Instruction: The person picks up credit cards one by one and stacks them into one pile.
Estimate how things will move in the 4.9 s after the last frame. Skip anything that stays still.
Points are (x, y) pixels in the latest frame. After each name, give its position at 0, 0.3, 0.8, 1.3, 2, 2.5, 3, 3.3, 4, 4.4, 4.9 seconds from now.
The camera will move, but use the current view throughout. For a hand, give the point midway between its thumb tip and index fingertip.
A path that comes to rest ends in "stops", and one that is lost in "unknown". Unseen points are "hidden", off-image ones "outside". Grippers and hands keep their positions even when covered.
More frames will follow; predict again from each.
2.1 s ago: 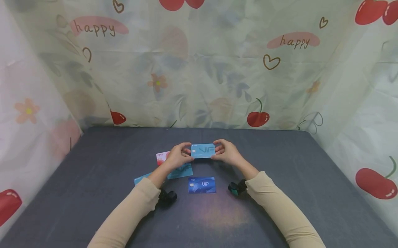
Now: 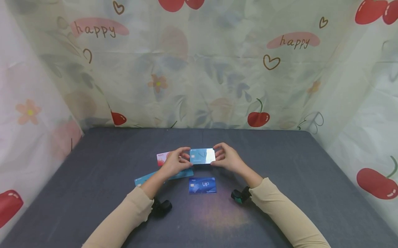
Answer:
light blue VIP card: (202, 156) (202, 156) (202, 158) (202, 160) (203, 161) (203, 163) (203, 164) (203, 165) (202, 167) (202, 168) (202, 170)
left hand: (191, 155) (191, 155) (191, 157) (191, 159) (192, 160) (192, 162) (191, 163) (191, 163) (191, 165) stops
right hand: (212, 155) (212, 155) (212, 157) (212, 158) (213, 160) (213, 161) (213, 163) (213, 164) (213, 165) stops

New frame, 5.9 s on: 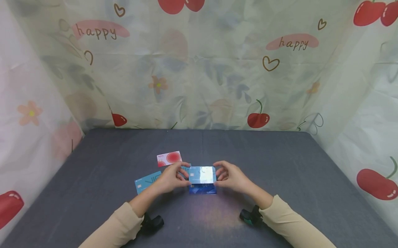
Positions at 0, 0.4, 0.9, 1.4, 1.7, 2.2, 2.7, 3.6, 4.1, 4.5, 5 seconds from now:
light blue VIP card: (202, 175) (202, 176) (202, 179) (203, 181) (203, 182) (202, 184) stops
left hand: (191, 173) (191, 174) (191, 177) (192, 178) (192, 179) (192, 181) stops
right hand: (214, 173) (213, 175) (213, 177) (214, 179) (214, 180) (214, 181) stops

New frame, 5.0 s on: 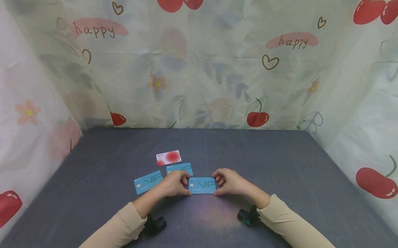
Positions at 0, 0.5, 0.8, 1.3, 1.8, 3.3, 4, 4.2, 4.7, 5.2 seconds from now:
left hand: (192, 183) (191, 182) (189, 180) (182, 172) (173, 167) (170, 171) (170, 171) (170, 171) (170, 170) (171, 166)
right hand: (213, 183) (212, 182) (211, 179) (208, 171) (203, 164) (191, 166) (191, 167) (191, 167) (191, 167) (192, 163)

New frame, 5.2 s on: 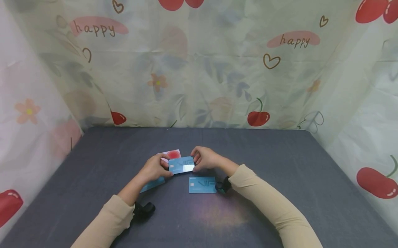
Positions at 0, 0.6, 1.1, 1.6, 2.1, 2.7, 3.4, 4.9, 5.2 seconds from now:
light blue VIP card: (182, 165) (185, 160) (189, 159) (192, 159) (194, 160) (196, 160) (198, 162) (199, 169) (200, 170)
left hand: (172, 165) (175, 159) (178, 158) (180, 158) (183, 159) (185, 160) (187, 161) (189, 167) (189, 168)
right hand: (193, 162) (196, 158) (200, 158) (202, 158) (204, 158) (206, 159) (208, 161) (210, 167) (211, 168)

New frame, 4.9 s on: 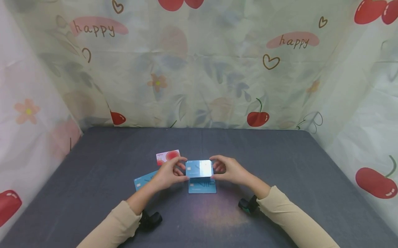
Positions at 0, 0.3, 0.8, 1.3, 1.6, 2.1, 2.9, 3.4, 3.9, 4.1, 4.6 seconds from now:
light blue VIP card: (199, 169) (200, 170) (200, 172) (201, 173) (201, 175) (202, 176) (202, 180) (202, 181) stops
left hand: (189, 167) (189, 169) (190, 170) (190, 172) (191, 174) (191, 175) (192, 178) (192, 180) stops
right hand: (210, 167) (210, 168) (211, 170) (211, 172) (211, 173) (212, 175) (213, 178) (213, 180) stops

